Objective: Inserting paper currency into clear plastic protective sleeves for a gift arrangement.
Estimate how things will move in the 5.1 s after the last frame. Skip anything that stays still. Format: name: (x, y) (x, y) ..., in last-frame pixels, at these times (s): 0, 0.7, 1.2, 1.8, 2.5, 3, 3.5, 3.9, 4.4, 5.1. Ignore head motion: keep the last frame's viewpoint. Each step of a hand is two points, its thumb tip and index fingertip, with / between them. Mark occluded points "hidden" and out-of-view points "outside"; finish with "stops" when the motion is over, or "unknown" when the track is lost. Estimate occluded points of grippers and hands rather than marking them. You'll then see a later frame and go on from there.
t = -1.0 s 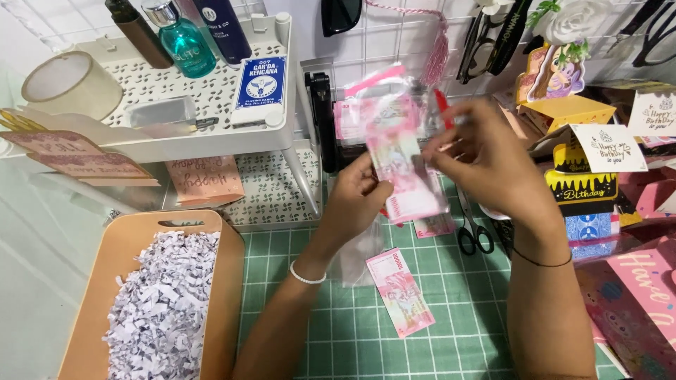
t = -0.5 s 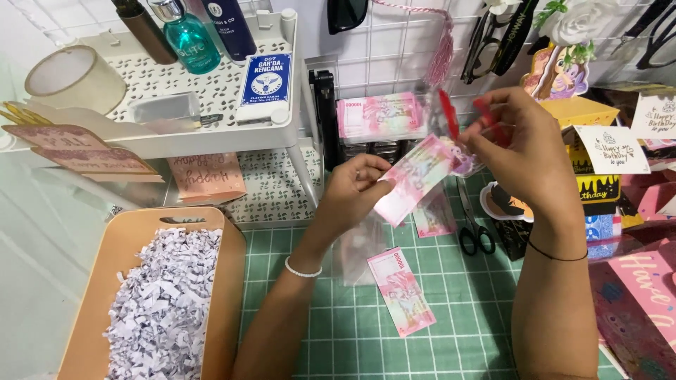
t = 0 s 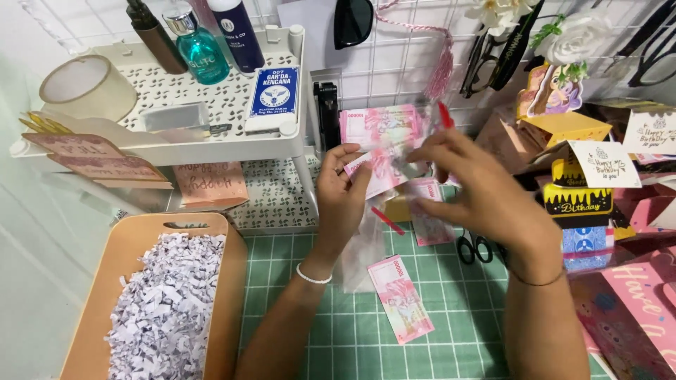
pink banknote in clear sleeve: (384, 167) (375, 123) (374, 126) (384, 126) stops
pink banknote: (400, 300) (400, 300) (400, 300) (400, 300) (400, 300) (400, 300) (407, 280) (413, 246) (437, 181) (440, 158)
clear plastic sleeve with red strip: (361, 253) (361, 253) (361, 253) (363, 248) (371, 245) (369, 247) (372, 246) stops
left hand: (368, 165)/(360, 149) (374, 205)/(367, 194) (364, 221)/(358, 206) (349, 214)/(354, 200) (371, 212)/(359, 203) (363, 201)/(362, 189) (374, 204)/(371, 194) (376, 203)/(374, 193) (375, 201)/(372, 190) (384, 206)/(380, 197)
right hand: (416, 205)/(404, 166) (392, 116)/(383, 117) (367, 144)/(377, 139) (397, 277)/(389, 235) (404, 270)/(400, 243) (405, 261)/(397, 236) (407, 273)/(401, 244) (418, 234)/(410, 223) (450, 181)/(453, 152) (448, 163)/(448, 152)

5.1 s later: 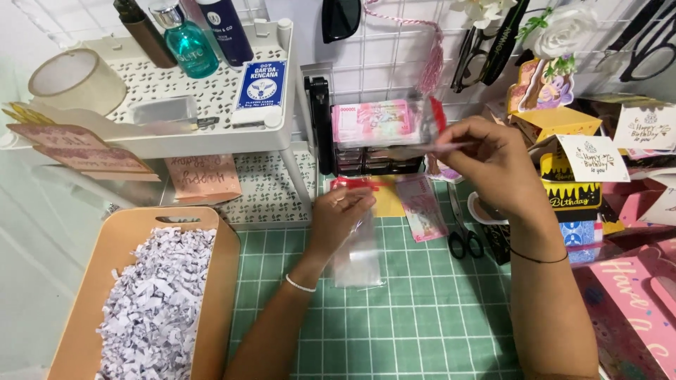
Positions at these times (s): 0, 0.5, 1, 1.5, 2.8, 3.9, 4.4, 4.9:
pink banknote: (425, 149) (454, 147) (443, 139) (435, 154) (398, 201) (381, 215) (379, 225) (380, 221)
left hand: (374, 199)/(370, 190) (356, 190)/(363, 207) (374, 200)/(371, 187) (375, 204)/(374, 193) (387, 214)/(385, 196) (382, 209)/(379, 196) (382, 210)/(380, 199) (382, 218)/(382, 215)
right hand: (435, 155)/(435, 144) (448, 168)/(455, 122) (443, 165)/(432, 152) (442, 156)/(452, 132) (413, 197)/(403, 174) (396, 198)/(394, 192) (396, 200)/(394, 201) (390, 200)/(389, 197)

